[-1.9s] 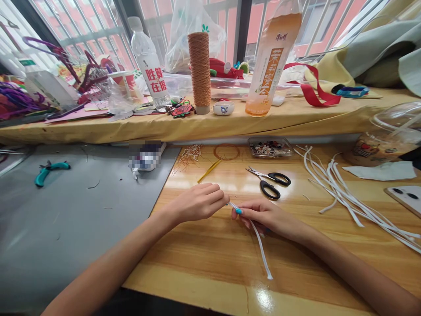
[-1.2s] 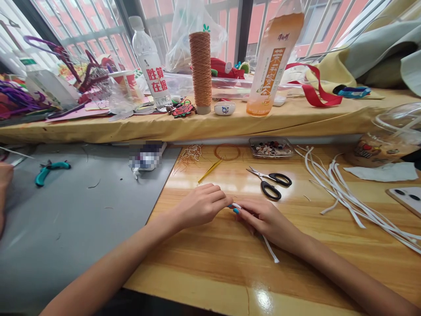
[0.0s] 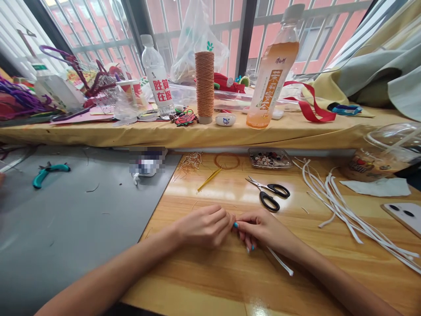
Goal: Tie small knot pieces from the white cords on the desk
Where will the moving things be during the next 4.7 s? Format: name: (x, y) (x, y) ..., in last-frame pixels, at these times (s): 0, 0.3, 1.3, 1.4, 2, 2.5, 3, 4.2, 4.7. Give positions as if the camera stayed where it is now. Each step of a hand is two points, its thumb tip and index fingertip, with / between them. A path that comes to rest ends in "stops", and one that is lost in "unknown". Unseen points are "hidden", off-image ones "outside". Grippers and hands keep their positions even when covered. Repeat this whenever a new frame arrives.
white cord piece: (258, 241) (256, 240) (243, 200) (243, 199) (246, 202) (247, 200) (239, 208) (232, 210) (230, 211)
left hand: (229, 226)/(233, 218) (228, 227)/(231, 221) (232, 210)/(236, 211) (229, 208)/(233, 210) (228, 212)/(231, 209) (228, 212)/(233, 210) (226, 212)/(236, 212) (227, 210)/(225, 208) (228, 210)/(224, 210)
right hand: (233, 223)/(241, 237) (233, 226)/(242, 241) (239, 204)/(231, 200) (238, 204)/(231, 200) (238, 202)/(232, 203) (240, 201)/(238, 202) (237, 203)/(237, 213) (232, 215)/(229, 227) (233, 214)/(234, 229)

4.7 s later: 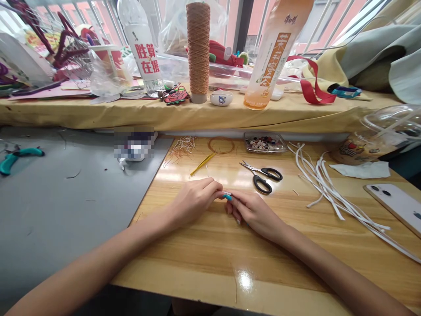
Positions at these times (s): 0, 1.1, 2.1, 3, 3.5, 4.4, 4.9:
white cord piece: (224, 194) (229, 191) (229, 190) (226, 194) (225, 194) (226, 201) (231, 199)
left hand: (222, 193)/(218, 194) (223, 192)/(226, 194) (225, 193)/(225, 190) (222, 197)/(218, 197) (224, 196)/(219, 195) (218, 196)/(212, 203) (215, 197)/(216, 206)
right hand: (228, 197)/(228, 211) (232, 190)/(228, 192) (234, 187)/(231, 189) (234, 196)/(226, 199) (232, 195)/(227, 197) (237, 203)/(240, 211) (249, 196)/(245, 204)

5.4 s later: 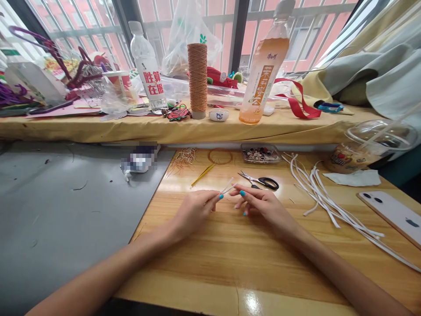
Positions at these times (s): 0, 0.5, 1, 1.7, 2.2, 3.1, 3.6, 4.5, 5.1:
white cord piece: (228, 189) (239, 201) (238, 211) (241, 218) (250, 206) (241, 195) (240, 195) (248, 205) (245, 200)
thin yellow tweezers: (203, 175) (205, 173) (195, 178) (181, 184) stops
short orange thread: hidden hidden hidden hidden (240, 189) (248, 205) (252, 213) (250, 217) (243, 199)
left hand: (219, 196)/(220, 205) (206, 182)/(209, 173) (192, 183)/(194, 185) (222, 164)/(225, 164) (241, 185)/(244, 175) (236, 192)/(242, 191) (233, 193)/(239, 195) (243, 191)/(243, 196) (240, 190)/(241, 198)
right hand: (241, 191)/(232, 184) (245, 185)/(239, 192) (238, 196)/(232, 204) (238, 205)/(226, 205) (246, 192)/(233, 190) (248, 201)/(237, 192) (252, 203)/(238, 199) (241, 202)/(242, 214) (243, 201)/(244, 213)

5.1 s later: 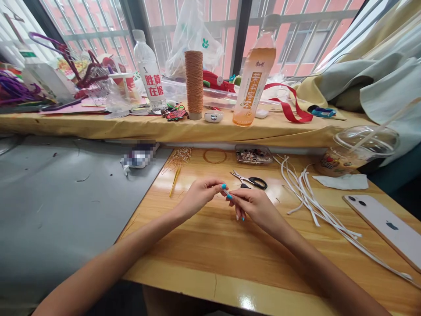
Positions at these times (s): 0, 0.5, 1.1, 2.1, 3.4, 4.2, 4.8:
left hand: (226, 186)/(227, 194) (226, 187)/(228, 187) (226, 190)/(229, 191) (226, 191)/(230, 186) (222, 189)/(223, 194) (229, 195)/(237, 189) (228, 200)/(228, 202)
right hand: (228, 196)/(229, 208) (228, 192)/(225, 201) (230, 187)/(228, 191) (231, 188)/(231, 199) (231, 187)/(226, 192) (240, 183)/(238, 191) (231, 192)/(230, 203)

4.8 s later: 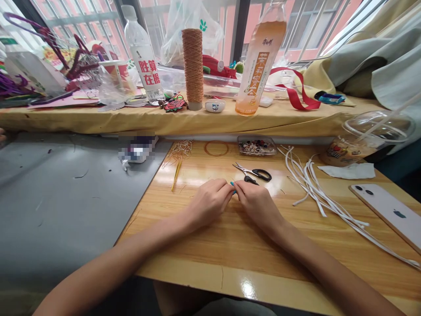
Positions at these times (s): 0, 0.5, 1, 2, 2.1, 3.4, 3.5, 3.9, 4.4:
white cord piece: (234, 188) (227, 189) (231, 190) (231, 189) (235, 190) (241, 194) (243, 194) (244, 186) (230, 183)
short orange thread: hidden hidden hidden hidden hidden (235, 189) (236, 189) (236, 184) (227, 181)
left hand: (233, 192)/(233, 195) (225, 183)/(226, 186) (227, 189)/(230, 191) (229, 189)/(226, 193) (233, 193)/(235, 199) (227, 191)/(231, 192) (230, 191)/(234, 195) (234, 188)/(233, 197) (226, 181)/(222, 189)
right hand: (235, 185)/(235, 196) (234, 186)/(239, 199) (236, 183)/(243, 199) (233, 186)/(239, 201) (236, 182)/(240, 198) (234, 183)/(236, 193) (235, 183)/(235, 189) (234, 181)/(233, 185) (236, 196)/(230, 194)

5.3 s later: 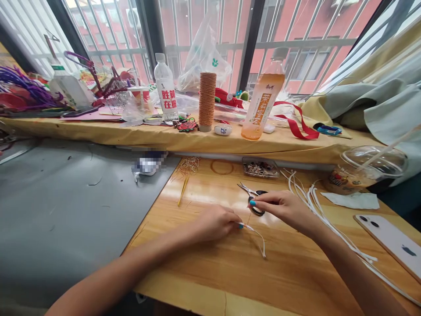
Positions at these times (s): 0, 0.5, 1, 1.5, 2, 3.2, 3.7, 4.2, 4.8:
white cord piece: (255, 232) (235, 187) (258, 226) (251, 204) (235, 204) (257, 208) (241, 213) (254, 204) (245, 210)
short orange thread: (249, 217) (232, 197) (246, 216) (241, 201) (234, 205) (240, 202) (236, 206) (238, 195) (236, 203)
left hand: (236, 224)/(243, 229) (228, 195)/(229, 204) (241, 219)/(246, 226) (238, 200)/(242, 205) (233, 205)/(233, 215) (234, 207)/(239, 209) (241, 214)/(246, 213) (224, 197)/(230, 199) (233, 205)/(237, 204)
right hand: (252, 203)/(249, 210) (239, 211)/(233, 205) (243, 206)/(243, 217) (235, 201)/(235, 215) (243, 204)/(237, 204) (244, 197)/(240, 199) (236, 206)/(235, 206) (249, 196)/(246, 197) (240, 201)/(235, 205)

